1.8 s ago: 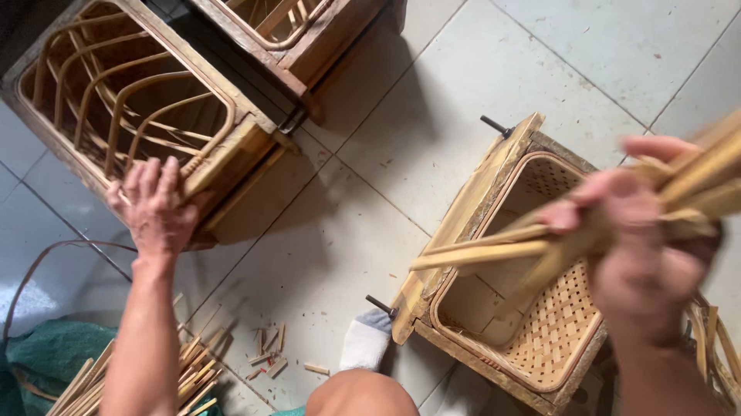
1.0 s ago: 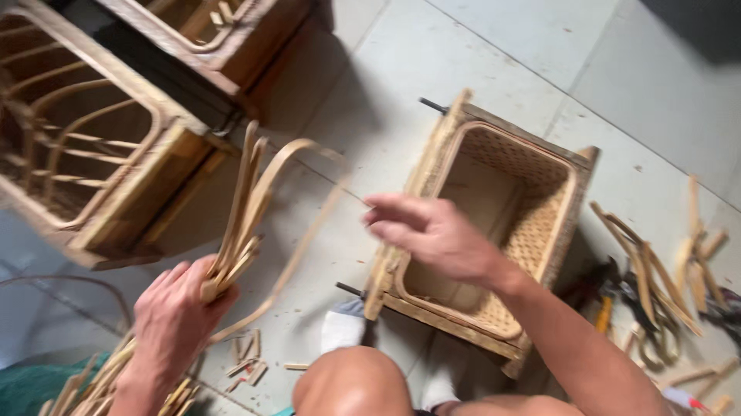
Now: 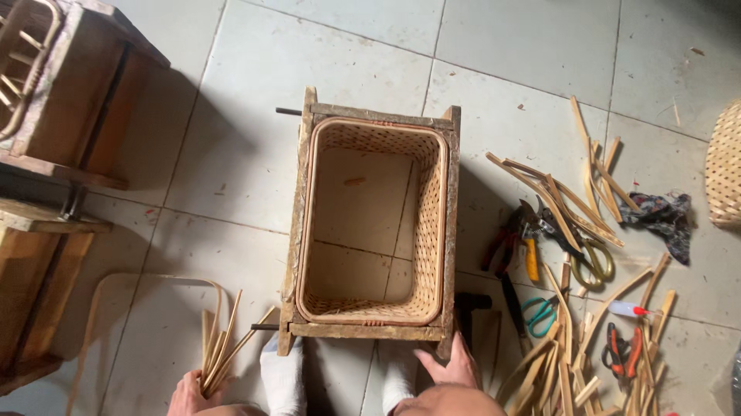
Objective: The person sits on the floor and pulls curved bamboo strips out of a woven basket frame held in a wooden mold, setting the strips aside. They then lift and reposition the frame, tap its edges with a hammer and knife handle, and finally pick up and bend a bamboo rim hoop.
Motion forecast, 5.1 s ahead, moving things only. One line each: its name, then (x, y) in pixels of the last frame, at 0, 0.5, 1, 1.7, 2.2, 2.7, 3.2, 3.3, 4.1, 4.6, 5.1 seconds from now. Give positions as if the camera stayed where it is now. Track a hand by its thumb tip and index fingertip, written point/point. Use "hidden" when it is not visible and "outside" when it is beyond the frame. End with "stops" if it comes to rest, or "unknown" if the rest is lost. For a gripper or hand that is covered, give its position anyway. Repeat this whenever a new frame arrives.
wooden mold with bolts: (373, 223) (376, 225) (362, 165) (339, 182) (363, 169) (310, 194) (311, 199) (320, 201) (332, 193) (349, 185) (356, 186)
rectangular woven bamboo basket: (373, 222) (377, 223) (364, 163) (339, 179) (363, 167) (310, 196) (313, 200) (321, 201) (332, 193) (349, 183) (356, 186)
small black socket wrench: (553, 229) (553, 229) (553, 229) (553, 229) (553, 229) (553, 229) (553, 229) (562, 232) (482, 296) (447, 283) hidden
left hand: (234, 377)/(202, 361) (275, 176)/(240, 127) (273, 114)/(249, 117) (244, 255)/(227, 263) (268, 182)/(240, 191) (255, 274)/(234, 269) (265, 278)/(241, 245) (271, 280)/(248, 250) (281, 318)/(253, 280) (279, 300)/(272, 292) (281, 293)/(278, 288)
right hand: (418, 352)/(454, 321) (445, 335)/(458, 306) (453, 254)/(481, 228) (461, 239)/(482, 197) (384, 217)/(435, 199) (441, 228)/(442, 215) (561, 276)/(561, 267) (573, 248)/(575, 239) (482, 308)/(477, 292) (440, 296)/(427, 292) (434, 310)/(425, 303)

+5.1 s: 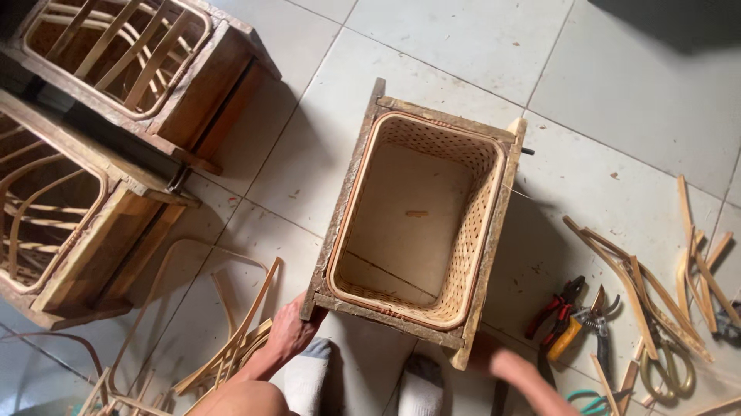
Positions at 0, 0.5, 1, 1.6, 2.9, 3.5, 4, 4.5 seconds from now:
wooden mold with bolts: (417, 220) (421, 220) (420, 219) (412, 220) (388, 243) (386, 243) (397, 238) (399, 241)
rectangular woven bamboo basket: (417, 220) (421, 219) (422, 218) (412, 219) (387, 246) (385, 248) (396, 241) (399, 242)
small black socket wrench: hidden hidden hidden hidden (540, 179) (528, 181) (504, 192) (507, 191)
left hand: (321, 306)/(319, 300) (326, 307)/(321, 281) (325, 306)/(323, 282) (319, 308)/(319, 291) (370, 100)/(354, 112) (365, 122)/(353, 128) (374, 119)/(368, 133) (377, 118)/(369, 133)
right hand: (466, 368)/(458, 357) (471, 365)/(468, 347) (455, 357)/(451, 348) (473, 360)/(472, 350) (535, 191)/(532, 177) (502, 179)/(493, 176) (490, 182)/(499, 195) (496, 167)/(502, 185)

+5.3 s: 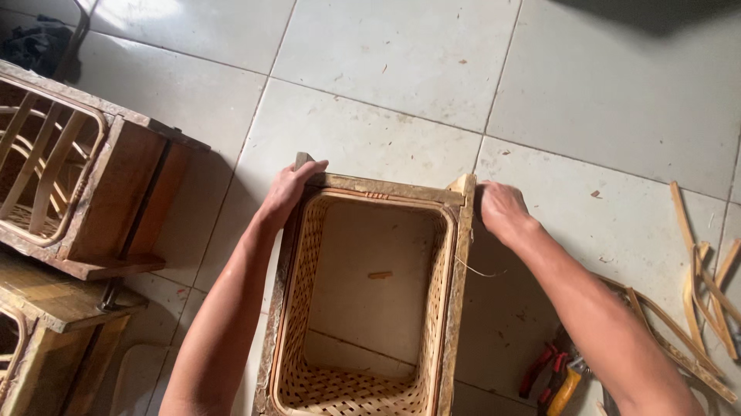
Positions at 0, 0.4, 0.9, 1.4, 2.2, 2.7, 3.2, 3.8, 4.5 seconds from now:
bundle of curved bamboo strips: (225, 404) (225, 404) (225, 404) (225, 404) (225, 404) (225, 404) (225, 404) (225, 404) outside
wooden mold with bolts: (366, 303) (367, 302) (366, 300) (365, 300) (347, 292) (373, 260) (395, 252) (403, 249) (400, 249)
rectangular woven bamboo basket: (366, 305) (367, 304) (366, 302) (365, 302) (347, 292) (373, 259) (395, 252) (403, 249) (400, 249)
small black socket wrench: (480, 196) (486, 197) (481, 202) (485, 201) (496, 344) (494, 400) stops
left hand: (320, 164)/(320, 174) (320, 165)/(323, 172) (319, 167)/(320, 182) (319, 166)/(321, 177) (294, 225)/(286, 241) (297, 394)/(291, 366) (311, 382)/(300, 354) (316, 389)/(291, 338) (241, 387)/(220, 364)
right hand: (498, 208)/(488, 209) (478, 214)/(484, 208) (482, 192)/(485, 201) (510, 196)/(483, 178) (484, 347)/(492, 326) outside outside/(477, 409) outside/(468, 390) (474, 395)/(473, 386)

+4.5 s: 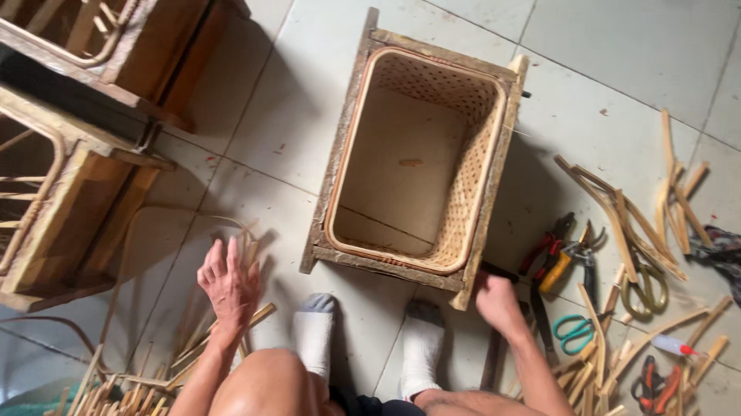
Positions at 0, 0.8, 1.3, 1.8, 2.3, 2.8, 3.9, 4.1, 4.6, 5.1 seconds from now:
wooden mold with bolts: (415, 159) (390, 161) (404, 168) (408, 174) (376, 200) stops
rectangular woven bamboo basket: (415, 159) (390, 160) (404, 167) (408, 173) (376, 200) stops
left hand: (260, 267)/(243, 241) (314, 261)/(307, 254) (331, 265)/(323, 240) (329, 271)/(319, 241) (300, 255)/(291, 239) (352, 44)/(338, 76) (361, 34)/(349, 63) (364, 36)/(359, 76) stops
right hand: (471, 287)/(469, 282) (466, 289)/(468, 295) (484, 286)/(485, 290) (489, 294)/(482, 291) (511, 196)/(508, 165) (503, 108)/(480, 99) (495, 94)/(480, 86) (492, 105)/(487, 102) (511, 75)/(494, 73) (502, 136)/(495, 131)

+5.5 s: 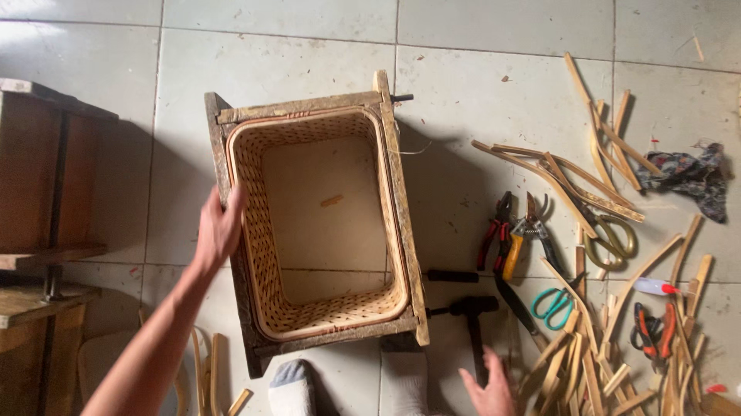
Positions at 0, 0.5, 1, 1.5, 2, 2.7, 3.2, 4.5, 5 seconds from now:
wooden mold with bolts: (317, 224) (334, 197) (351, 189) (343, 195) (347, 193) (356, 207) (350, 195) (331, 199) (333, 192)
rectangular woven bamboo basket: (317, 224) (334, 197) (351, 189) (343, 195) (347, 193) (358, 206) (353, 194) (331, 199) (334, 193)
ball-peen hammer: (476, 341) (492, 320) (430, 339) (430, 356) (459, 328) (290, 120) (485, 227) (442, 346) (442, 346)
dark-bladed knife with wooden handle: (521, 314) (521, 314) (521, 314) (521, 314) (521, 314) (521, 314) (521, 314) (540, 306) (474, 324)
left hand: (237, 186)/(237, 204) (296, 334)/(274, 304) (303, 323)/(274, 292) (299, 329)/(275, 294) (300, 330)/(273, 296) (302, 335)/(272, 299) (298, 336)/(264, 291) (324, 338)/(312, 310) (301, 341)/(281, 314)
right hand: (463, 363)/(489, 337) (485, 339)/(491, 342) (436, 384)/(431, 352) (449, 379)/(445, 348) (467, 352)/(467, 331) (258, 81)/(251, 102) (492, 240)/(486, 214) (533, 311)/(540, 305) (467, 346)/(458, 301)

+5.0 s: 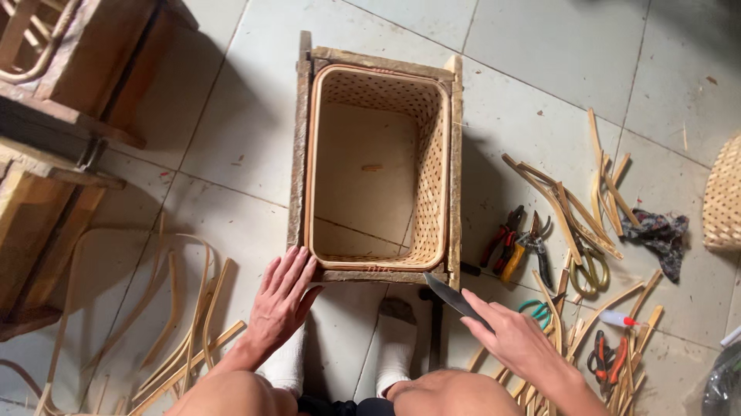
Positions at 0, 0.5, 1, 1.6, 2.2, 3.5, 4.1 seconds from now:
wooden mold with bolts: (377, 165) (378, 167) (378, 166) (377, 170) (375, 174) (376, 176) (377, 184)
rectangular woven bamboo basket: (377, 166) (379, 167) (380, 165) (380, 170) (376, 173) (376, 176) (378, 182)
dark-bladed knife with wooden handle: (472, 312) (518, 287) (536, 291) (513, 298) (469, 127) (500, 205) (500, 205)
left hand: (318, 288)/(312, 255) (319, 282)/(315, 257) (326, 286)/(319, 259) (346, 269)/(337, 265) (347, 272)/(334, 267) (347, 276)/(333, 270) (340, 216)/(323, 189)
right hand: (468, 324)/(466, 286) (460, 287)/(478, 289) (470, 293)/(499, 303) (505, 313)/(503, 299) (474, 139)/(473, 137) (435, 217)/(453, 182) (443, 226)/(455, 194)

